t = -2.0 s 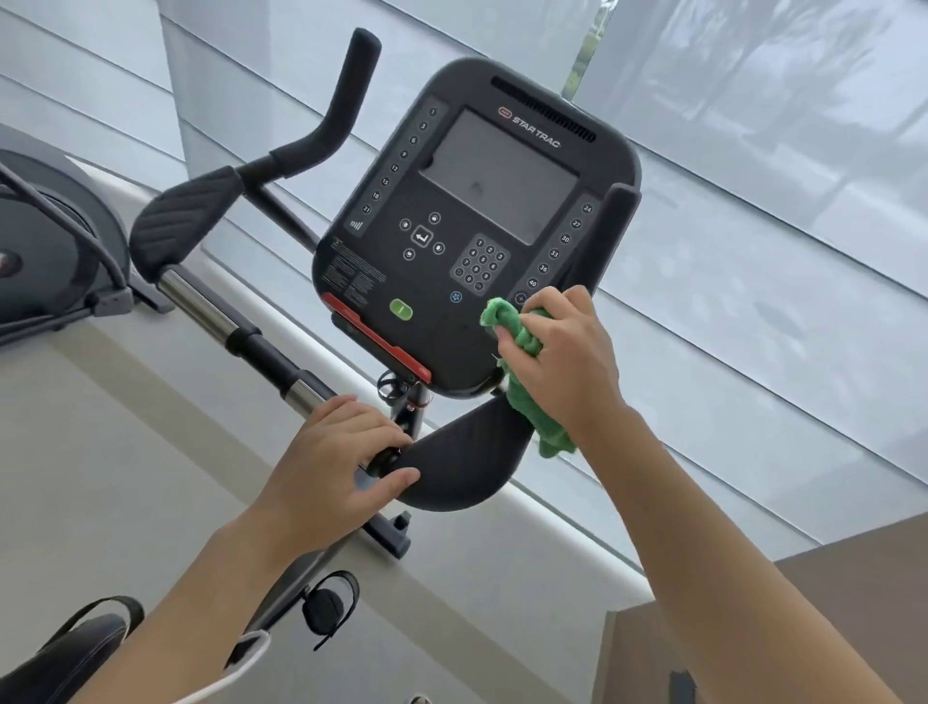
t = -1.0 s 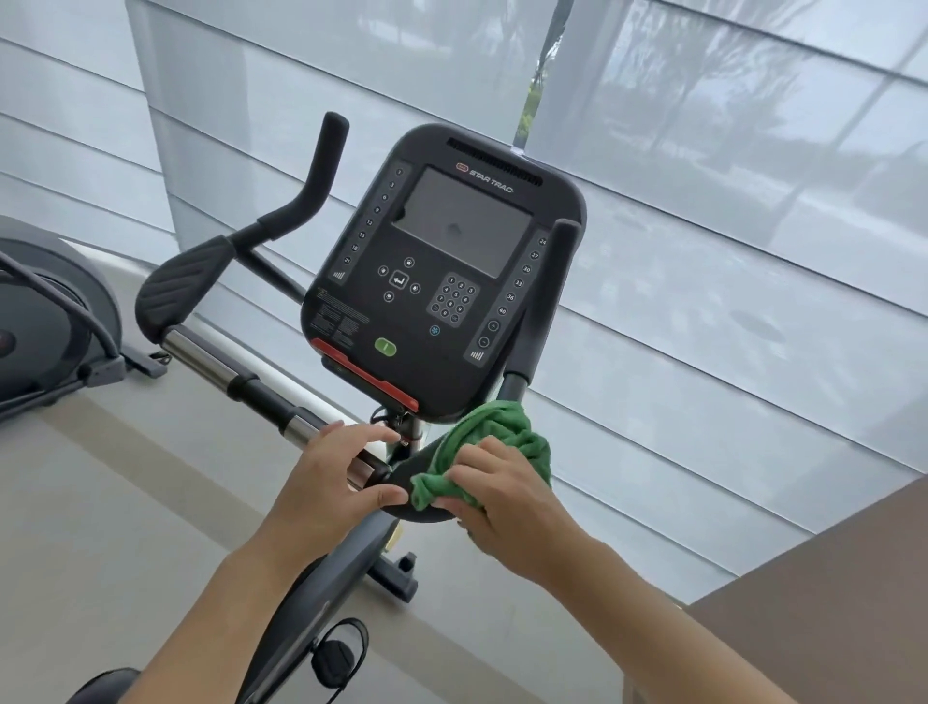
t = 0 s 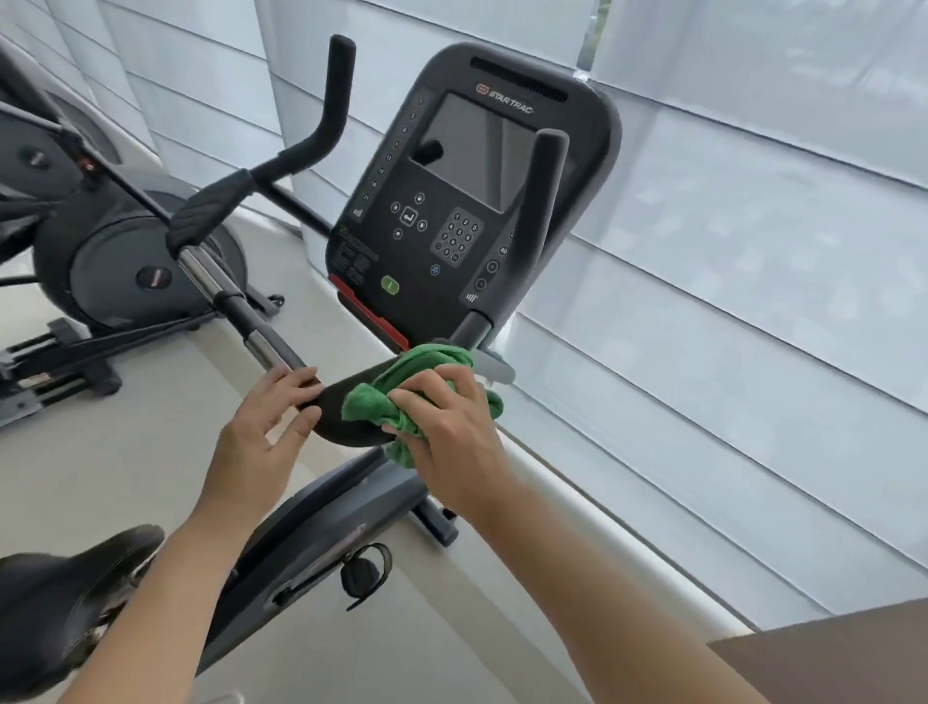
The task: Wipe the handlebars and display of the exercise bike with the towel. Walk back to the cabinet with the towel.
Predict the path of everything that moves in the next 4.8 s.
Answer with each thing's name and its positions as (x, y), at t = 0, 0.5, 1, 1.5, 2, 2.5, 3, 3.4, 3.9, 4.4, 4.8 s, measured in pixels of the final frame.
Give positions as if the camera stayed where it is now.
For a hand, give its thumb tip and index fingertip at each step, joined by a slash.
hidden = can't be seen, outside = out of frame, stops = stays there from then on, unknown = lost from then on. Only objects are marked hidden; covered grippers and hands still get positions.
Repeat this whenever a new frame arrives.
green towel: (413, 385) (376, 497) outside outside hidden hidden hidden hidden hidden hidden hidden
left hand: (317, 414)/(324, 388) (309, 589)/(294, 537) outside unknown
right hand: (404, 420)/(394, 397) (376, 496)/(369, 482) outside outside unknown

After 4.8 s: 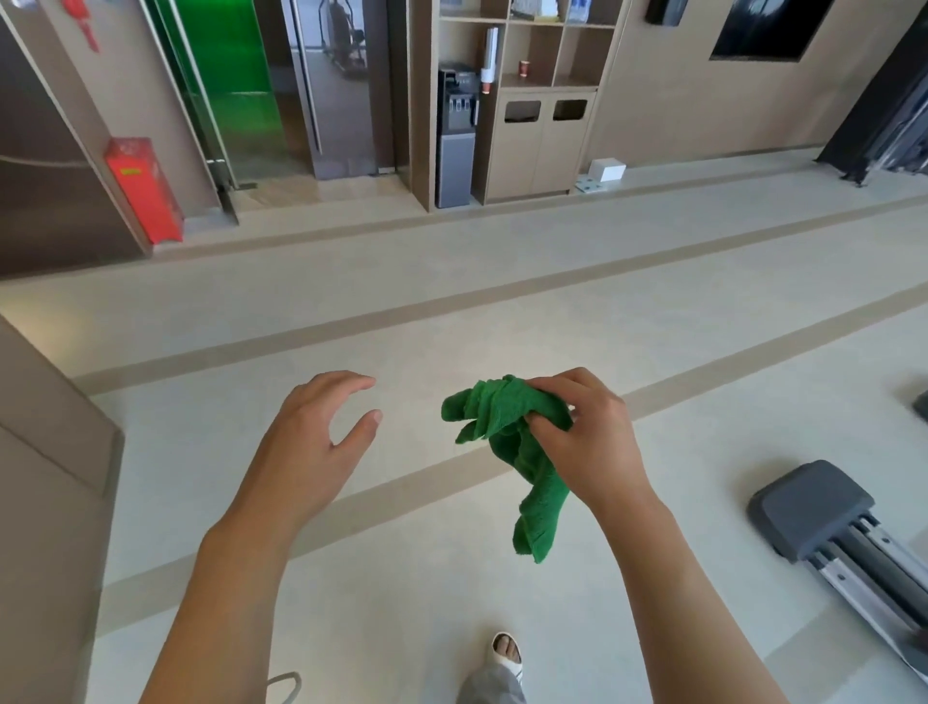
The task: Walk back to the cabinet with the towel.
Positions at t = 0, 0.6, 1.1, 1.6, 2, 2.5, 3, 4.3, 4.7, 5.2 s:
green towel: (515, 438) (577, 300) (536, 244) (458, 199) (445, 181) (489, 144) (499, 138) (454, 93) (484, 82) (494, 82)
left hand: (373, 412)/(375, 385) (488, 280)/(481, 261) (454, 213)/(453, 200) (380, 173)/(381, 163) (367, 162)/(368, 152) (426, 133)/(426, 124) (447, 117)/(447, 110) (419, 74)/(420, 71) (456, 66)/(456, 64) (469, 65)/(469, 63)
right hand: (541, 418)/(523, 389) (594, 294)/(583, 273) (549, 240)/(540, 221) (471, 193)/(462, 177) (456, 175)/(448, 160) (498, 139)/(492, 126) (508, 134)/(504, 122) (461, 91)/(457, 81) (491, 80)/(487, 71) (500, 81)/(497, 72)

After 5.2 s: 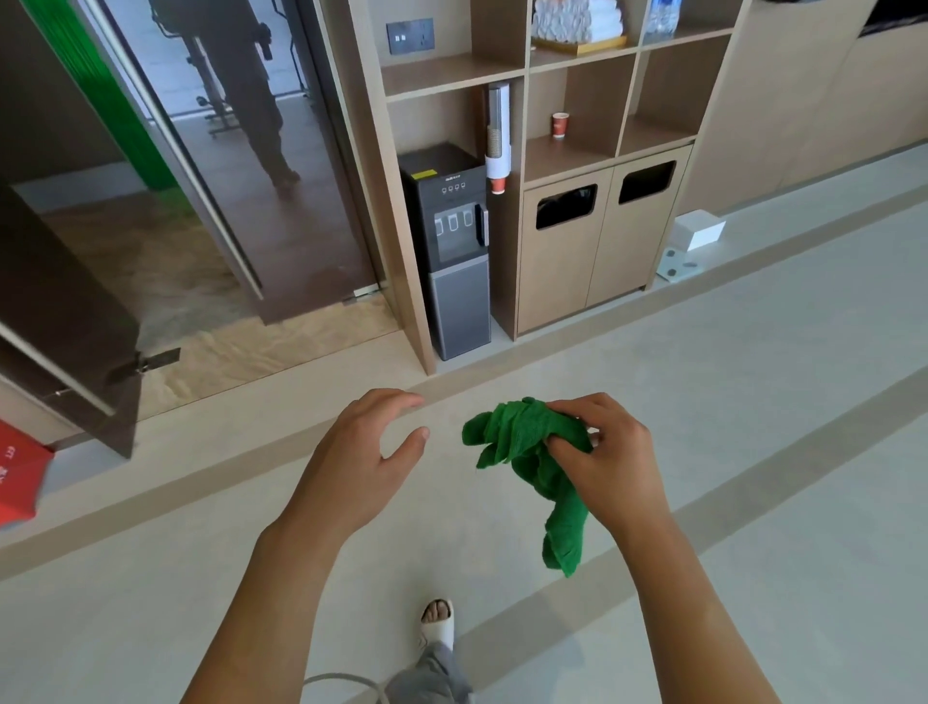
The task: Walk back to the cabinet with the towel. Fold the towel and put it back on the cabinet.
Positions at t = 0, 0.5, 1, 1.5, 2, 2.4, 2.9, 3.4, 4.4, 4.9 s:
green towel: (534, 456) (446, 319) (411, 262) (453, 205) (509, 159) (512, 154) (475, 115) (457, 103) (451, 74) (452, 74)
left hand: (421, 427)/(426, 400) (415, 303)/(412, 261) (397, 237)/(403, 226) (439, 174)/(446, 169) (486, 134)/(492, 143) (502, 143)/(503, 122) (463, 95)/(466, 91) (441, 75)/(441, 77) (421, 56)/(417, 45) (435, 63)/(437, 64)
right hand: (558, 440)/(542, 413) (465, 306)/(451, 286) (421, 242)/(411, 229) (472, 191)/(467, 185) (530, 137)/(526, 145) (512, 127)/(506, 130) (470, 99)/(470, 94) (478, 106)/(468, 98) (448, 59)/(443, 51) (449, 68)/(446, 60)

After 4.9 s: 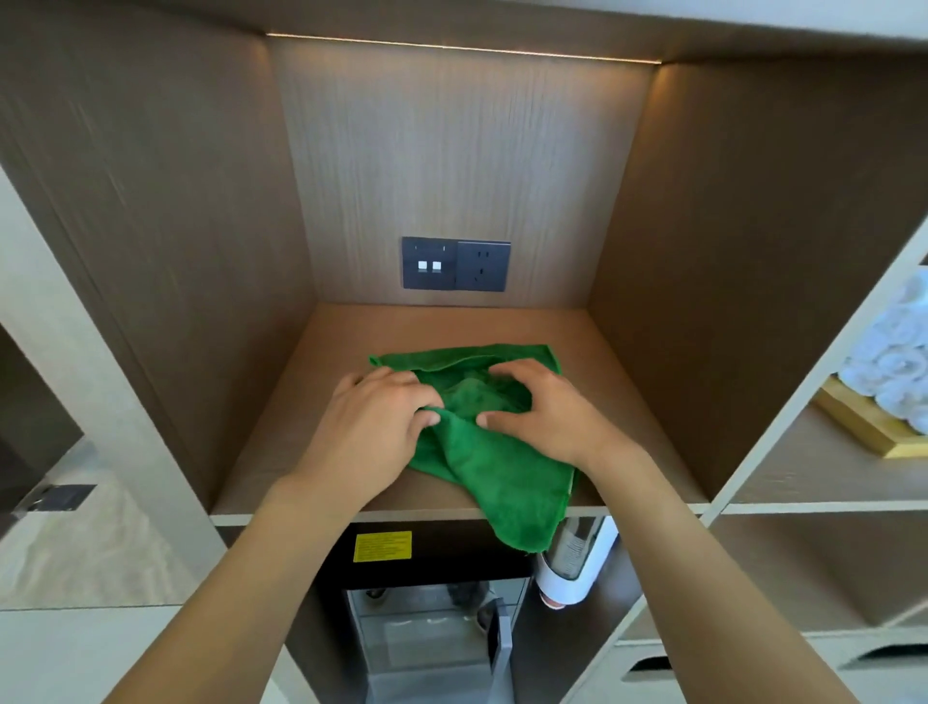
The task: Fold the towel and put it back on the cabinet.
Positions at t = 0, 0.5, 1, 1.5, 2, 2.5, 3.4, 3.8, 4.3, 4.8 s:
green towel: (481, 435) (443, 490) (476, 504) (488, 519) (474, 515) (476, 523) (502, 523) (492, 518) (459, 530) (476, 516)
left hand: (434, 409)/(440, 410) (441, 563)/(433, 562) (444, 478)/(445, 438) (423, 430)/(430, 394) (389, 363)/(406, 354) (445, 448)/(428, 406) (481, 464)/(476, 430) (467, 445)/(427, 394) (358, 446)/(392, 396) (461, 437)/(446, 395)
right hand: (479, 416)/(491, 371) (468, 440)/(481, 387) (499, 510)/(509, 439) (540, 430)/(530, 415) (507, 382)/(507, 365) (496, 444)/(505, 399) (505, 445)/(495, 402) (507, 446)/(495, 403) (497, 458)/(504, 404) (486, 425)/(494, 379)

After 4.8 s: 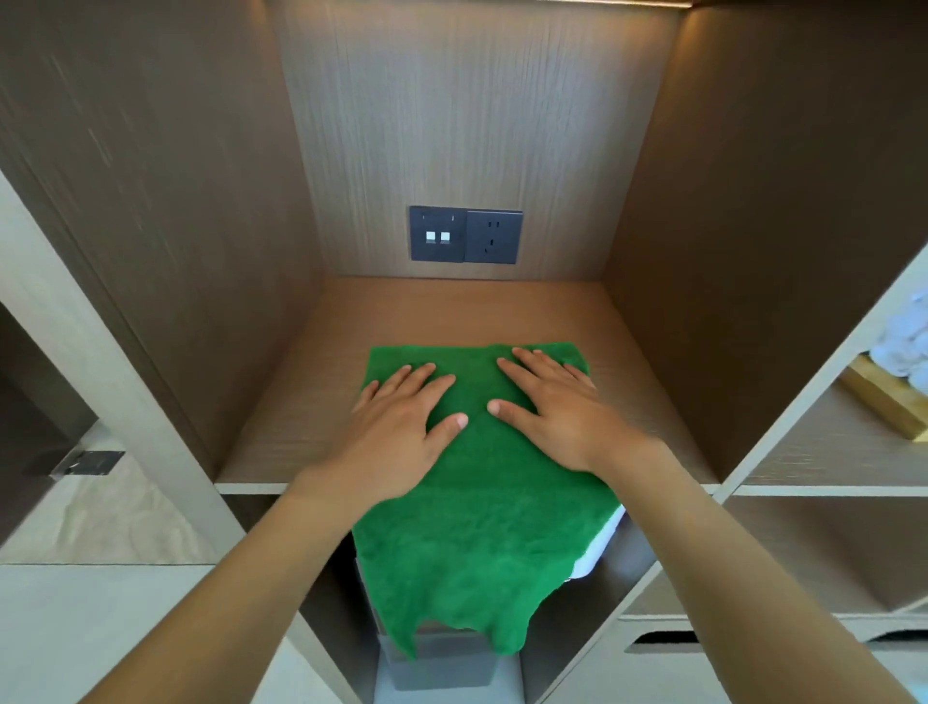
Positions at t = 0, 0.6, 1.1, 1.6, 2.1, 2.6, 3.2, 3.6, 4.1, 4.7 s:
green towel: (478, 491) (466, 482) (472, 476) (469, 475) (469, 465) (472, 464) (471, 457) (460, 453) (455, 466) (440, 474)
left hand: (464, 412)/(450, 369) (443, 372)/(436, 330) (467, 417)/(458, 371) (468, 415)/(443, 358) (470, 373)/(446, 336) (475, 376)/(431, 329) (465, 349)/(432, 314) (437, 384)/(446, 339) (409, 473)/(430, 416) (374, 497)/(389, 461)
right hand: (491, 401)/(501, 354) (489, 424)/(498, 377) (489, 405)/(498, 359) (475, 402)/(491, 344) (471, 364)/(485, 325) (472, 374)/(482, 329) (475, 346)/(488, 311) (489, 406)/(486, 370) (502, 451)/(488, 409) (526, 486)/(528, 443)

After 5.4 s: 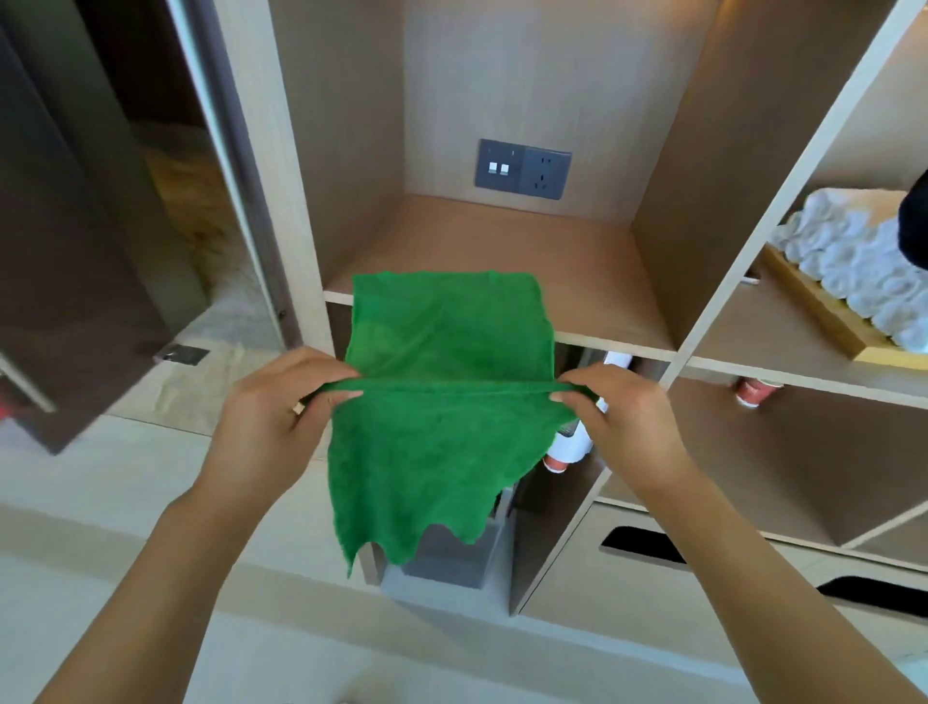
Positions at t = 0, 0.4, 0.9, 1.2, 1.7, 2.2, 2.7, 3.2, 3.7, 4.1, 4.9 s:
green towel: (447, 404) (436, 494) (477, 324) (482, 308) (465, 315) (495, 327) (502, 294) (506, 272) (505, 272) (509, 269) (518, 235)
left hand: (345, 386)/(353, 380) (314, 392)/(323, 384) (391, 249)/(399, 244) (417, 225)/(423, 222) (415, 246)/(438, 238) (494, 255)/(495, 237) (498, 250)/(500, 227) (499, 264)/(500, 251) (478, 370)/(487, 305) (460, 339)/(485, 308) (436, 230)/(462, 211)
right hand: (564, 389)/(561, 381) (567, 372)/(553, 367) (597, 263)/(582, 261) (576, 246)/(574, 251) (486, 280)/(494, 264) (500, 256)/(511, 236) (521, 251)/(527, 232) (521, 283)/(521, 259) (512, 374)/(508, 300) (537, 350)/(515, 308) (603, 247)/(578, 232)

